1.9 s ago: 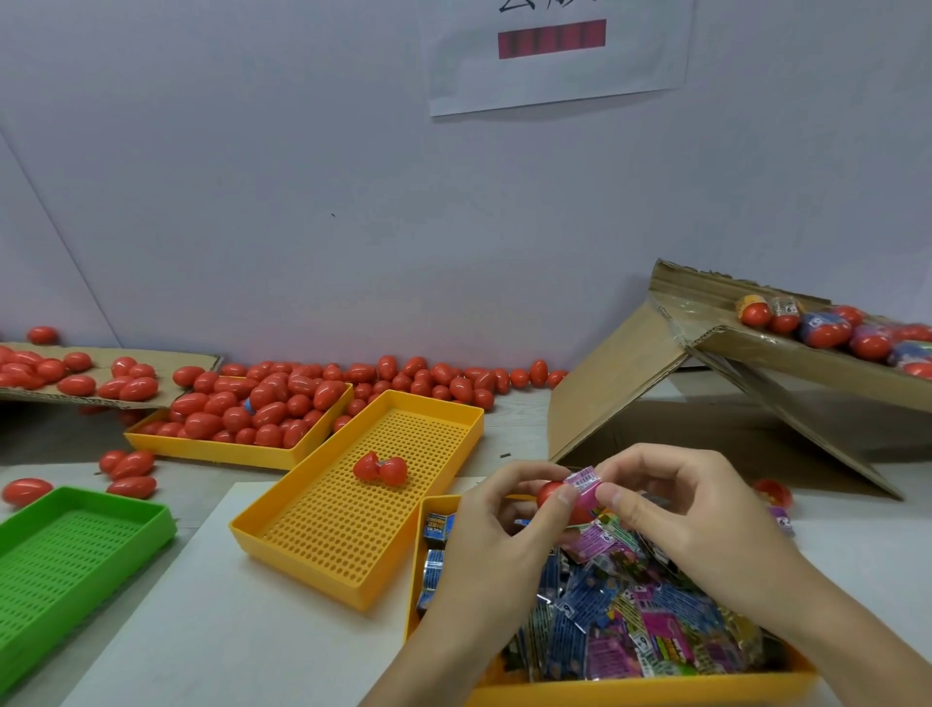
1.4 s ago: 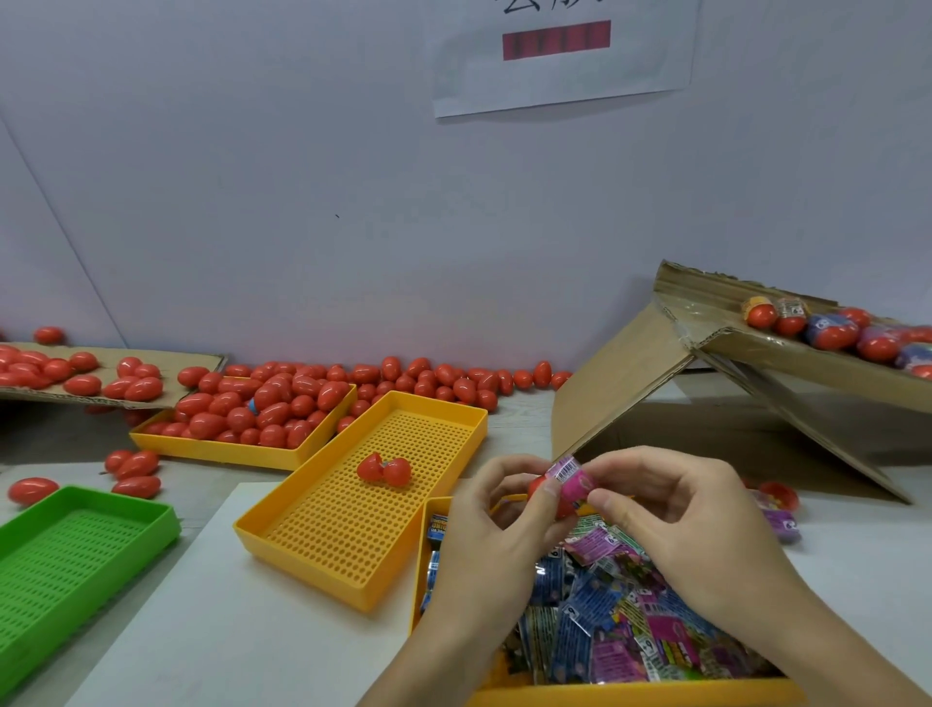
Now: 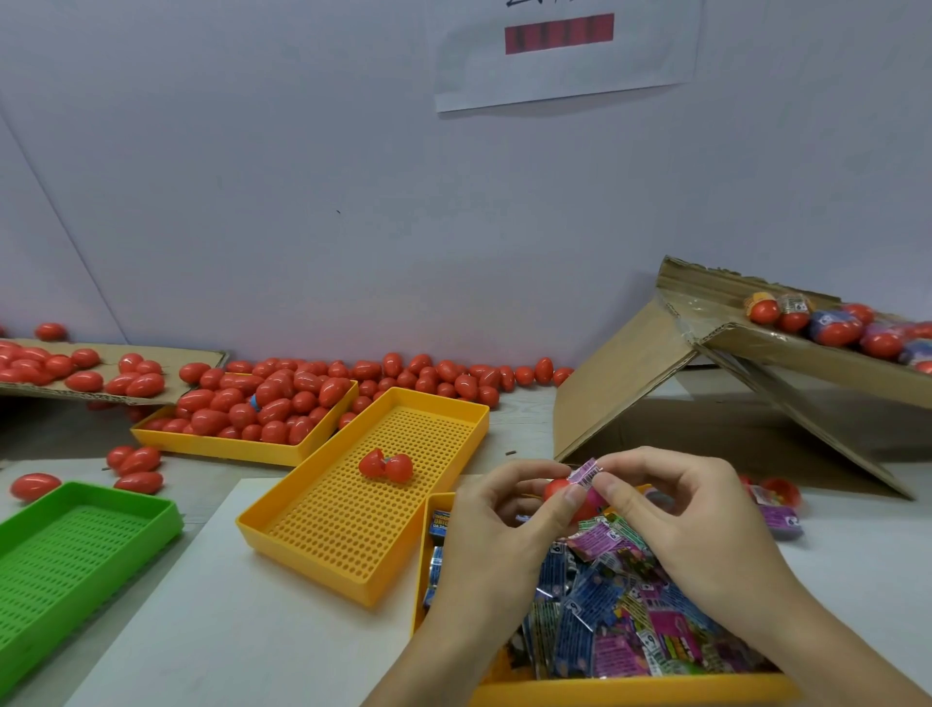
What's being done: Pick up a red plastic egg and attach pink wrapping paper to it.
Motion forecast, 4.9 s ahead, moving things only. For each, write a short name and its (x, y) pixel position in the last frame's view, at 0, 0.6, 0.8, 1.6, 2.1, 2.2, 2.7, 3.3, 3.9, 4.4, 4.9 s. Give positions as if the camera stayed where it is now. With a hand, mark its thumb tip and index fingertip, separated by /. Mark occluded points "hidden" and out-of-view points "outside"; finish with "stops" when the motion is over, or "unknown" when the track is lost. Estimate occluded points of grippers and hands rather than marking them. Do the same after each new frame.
pink wrapper sleeve: (585, 481) (572, 472) (574, 472) (585, 477) (573, 476) (560, 481) (561, 484) (578, 488) (577, 494) (569, 493) (579, 507)
left hand: (589, 492)/(583, 471) (571, 473)/(573, 467) (573, 475)/(573, 466) (590, 488)/(583, 462) (579, 477)/(587, 463) (584, 481)/(595, 473) (591, 485)/(605, 502) (577, 467)/(613, 490) (564, 469)/(617, 508) (596, 487)/(621, 514) (574, 480)/(609, 491)
right hand: (600, 482)/(578, 469) (575, 508)/(583, 454) (583, 511)/(585, 442) (580, 511)/(583, 440) (558, 519)/(565, 466) (554, 530)/(556, 470) (557, 540)/(551, 465) (559, 530)/(551, 466) (561, 535)/(552, 463) (575, 536)/(552, 470) (561, 536)/(548, 471)

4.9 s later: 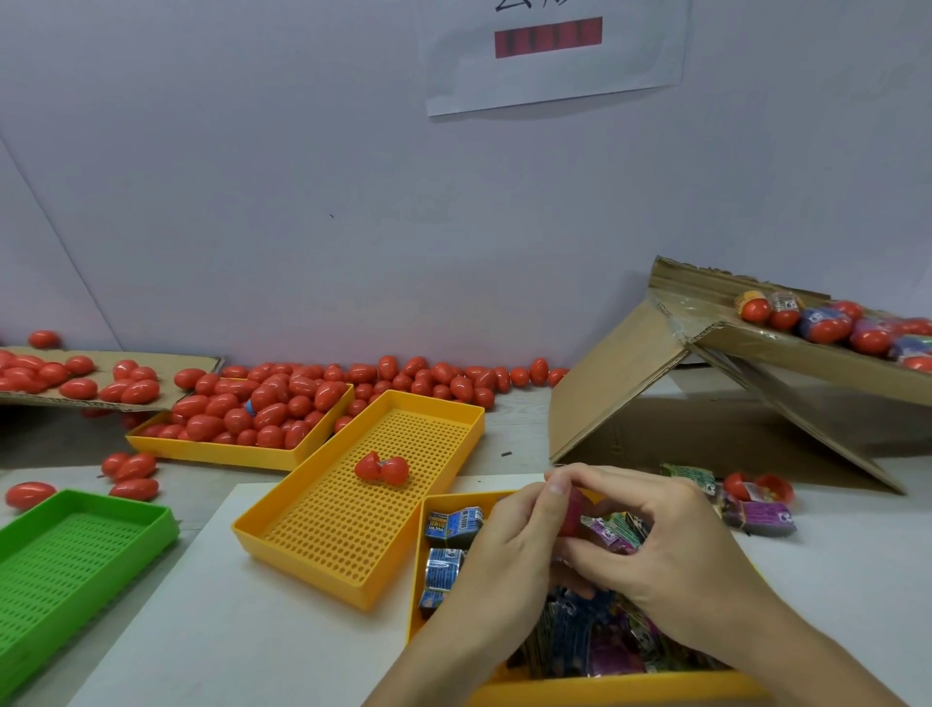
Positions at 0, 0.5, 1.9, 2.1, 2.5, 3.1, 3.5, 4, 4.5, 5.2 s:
red plastic egg: (568, 507) (566, 500) (571, 494) (570, 495) (570, 490) (567, 497) (562, 497) (566, 490) (570, 487) (561, 479)
pink wrapper sleeve: (572, 507) (568, 497) (575, 499) (572, 498) (570, 493) (573, 504) (556, 503) (557, 497) (571, 489) (566, 481)
left hand: (567, 480)/(602, 491) (550, 468)/(601, 502) (569, 478)/(610, 503) (562, 466)/(611, 528) (560, 472)/(602, 510) (570, 480)/(592, 489) (599, 486)/(602, 498) (584, 484)/(599, 492) (561, 469)/(596, 492) (557, 480)/(563, 482)
right hand: (555, 536)/(541, 472) (554, 533)/(545, 471) (562, 520)/(551, 467) (557, 525)/(544, 464) (567, 531)/(556, 447) (557, 526)/(547, 453) (554, 532)/(546, 464) (555, 529)/(547, 456) (561, 521)/(554, 459) (578, 496)/(555, 442)

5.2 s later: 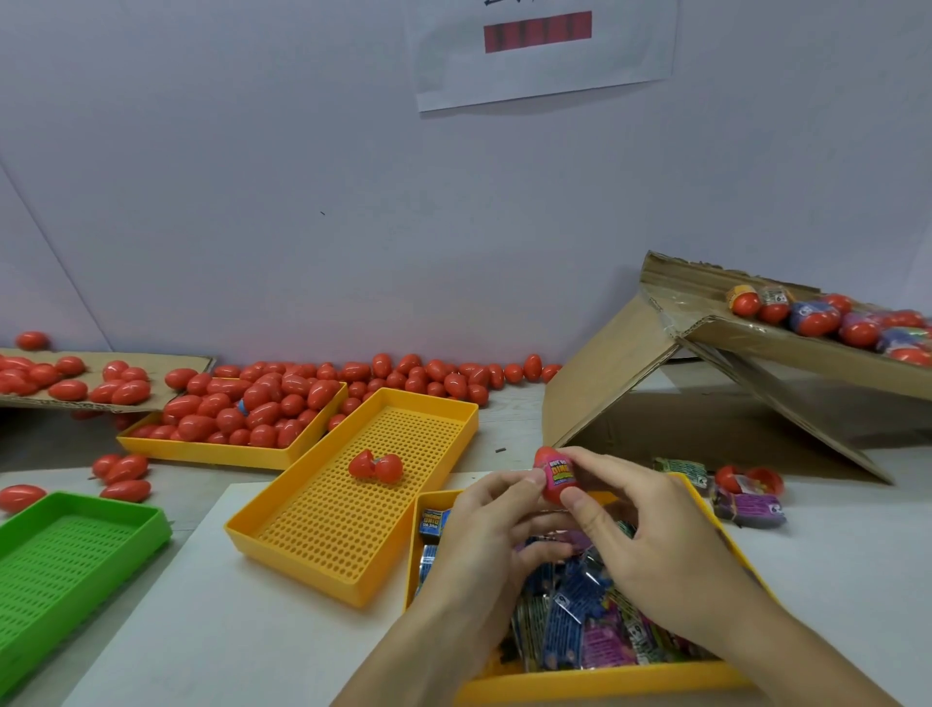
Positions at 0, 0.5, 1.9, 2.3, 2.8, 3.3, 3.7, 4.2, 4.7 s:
red plastic egg: (553, 474) (533, 482) (715, 295) stops
pink wrapper sleeve: (558, 475) (543, 491) (712, 287) stops
red plastic egg: hidden hidden hidden hidden (510, 427) (515, 473) (502, 485) (517, 504) (526, 520)
green wrapper sleeve: hidden hidden hidden hidden hidden hidden (585, 482) (581, 482) (590, 525)
left hand: (550, 475)/(556, 477) (548, 488)/(542, 480) (476, 382)/(476, 367) (487, 380)/(484, 362) (521, 409)/(536, 415) (551, 459)/(542, 472) (527, 467)/(538, 474) (579, 485)/(575, 496) (597, 519)/(582, 516)
right hand: (569, 490)/(547, 437) (574, 475)/(562, 428) (567, 517)/(546, 524) (588, 497)/(563, 506) (572, 525)/(562, 527) (557, 533)/(560, 542) (602, 462)/(594, 467) (595, 458)/(592, 465) (625, 437)/(617, 441)

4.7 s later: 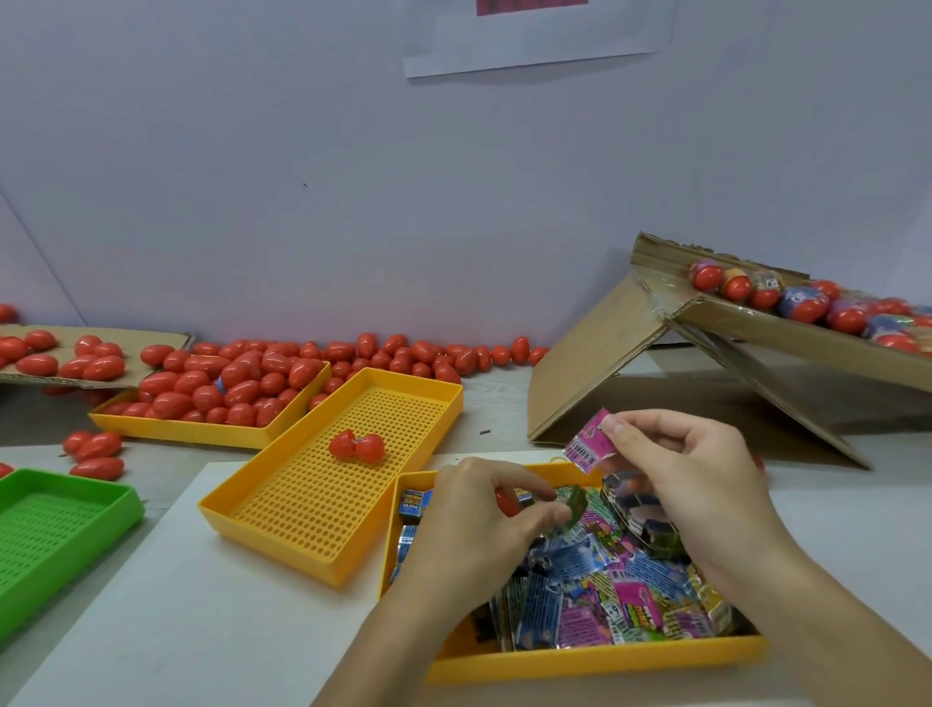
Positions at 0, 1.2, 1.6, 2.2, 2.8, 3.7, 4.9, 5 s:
red plastic egg: (507, 501) (492, 436) (487, 453) (490, 481) (492, 480) (477, 464) (503, 504) (502, 502)
pink wrapper sleeve: (593, 440) (591, 435) (587, 434) (566, 449) (558, 463) (550, 453) (566, 468) (562, 463)
green wrapper sleeve: (571, 506) (554, 521) stops
left hand: (578, 501)/(563, 498) (529, 427)/(504, 437) (487, 432)/(528, 446) (531, 437)/(539, 459) (559, 464)/(558, 481) (536, 440)/(536, 443) (559, 456)/(551, 484) (554, 453)/(552, 476)
right hand: (609, 418)/(600, 423) (607, 417)/(591, 422) (603, 422)/(588, 424) (586, 434)/(562, 432) (568, 444)/(541, 446) (569, 445)/(556, 467) (565, 444)/(536, 440) (570, 445)/(533, 458)

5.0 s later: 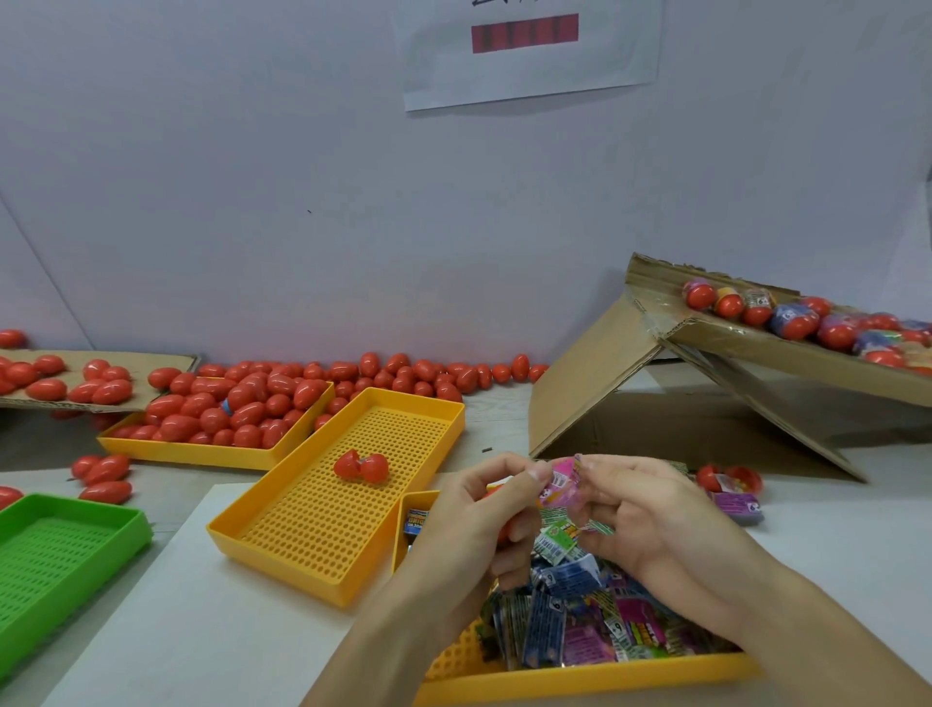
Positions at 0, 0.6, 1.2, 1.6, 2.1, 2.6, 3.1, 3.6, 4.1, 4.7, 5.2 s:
red plastic egg: (505, 522) (508, 508) (497, 518) (499, 503) (522, 477) (539, 478) (541, 478) (544, 483) stops
pink wrapper sleeve: (562, 483) (575, 495) (556, 491) (567, 501) (577, 462) (566, 466) (565, 470) (565, 477) stops
left hand: (555, 473)/(553, 495) (567, 484)/(558, 508) (554, 473)/(547, 496) (559, 482)/(555, 505) (534, 477)/(547, 455) (559, 489)/(542, 455) (559, 493)/(539, 462) (563, 504)/(542, 467) (566, 510)/(546, 469) stops
right hand: (570, 465)/(534, 478) (578, 462)/(556, 482) (563, 456)/(547, 504) (557, 466)/(533, 489) (586, 441)/(574, 458) (573, 454)/(563, 461) (588, 456)/(562, 455) (572, 466)/(561, 468) (580, 459)/(561, 464) stops

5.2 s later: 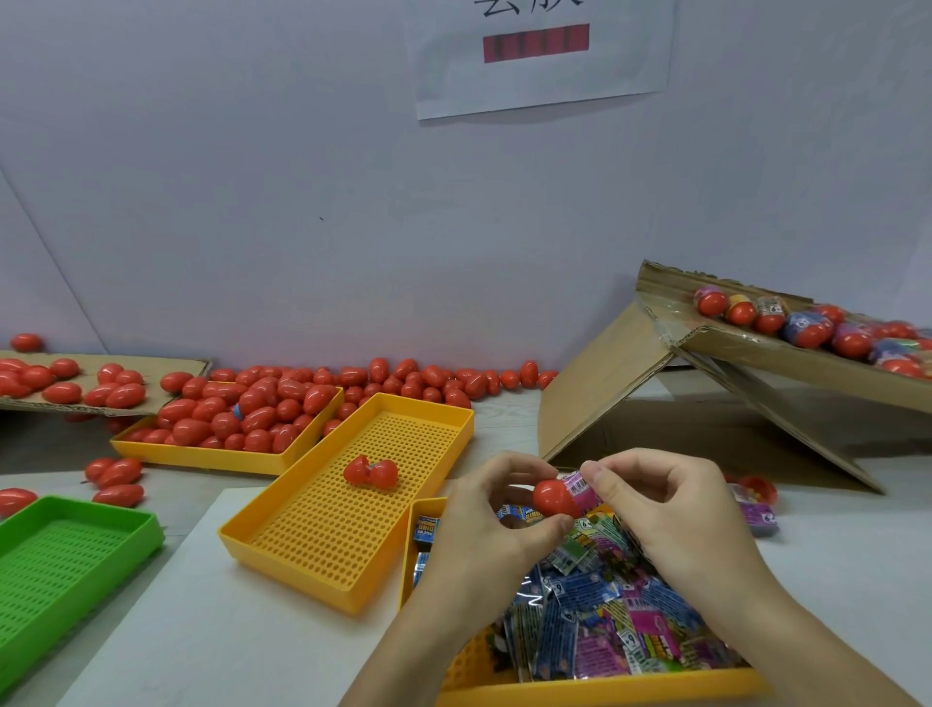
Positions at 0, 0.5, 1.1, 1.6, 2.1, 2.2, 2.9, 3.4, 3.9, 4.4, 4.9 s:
red plastic egg: (555, 497) (556, 500) (557, 501) (558, 504) (561, 508) (562, 510) (555, 494) (543, 479) (525, 472) (537, 481) (541, 481)
pink wrapper sleeve: (580, 491) (581, 491) (579, 491) (580, 492) (583, 487) (581, 492) (574, 476) (570, 470) (553, 469) (567, 478) (576, 478)
left hand: (574, 519)/(562, 474) (574, 520)/(563, 477) (576, 519)/(563, 477) (576, 520)/(565, 477) (578, 524)/(567, 480) (579, 525)/(571, 481) (569, 509)/(566, 469) (569, 493)/(555, 458) (557, 477)/(541, 445) (570, 493)/(555, 460) (584, 509)/(560, 458)
right hand: (593, 471)/(576, 474) (593, 470)/(577, 475) (592, 467)/(575, 474) (589, 469)/(573, 478) (595, 466)/(576, 473) (593, 473)/(574, 479) (579, 482)/(565, 481) (586, 475)/(572, 464) (572, 483)/(551, 465) (594, 467)/(572, 462) (592, 472)/(570, 455)

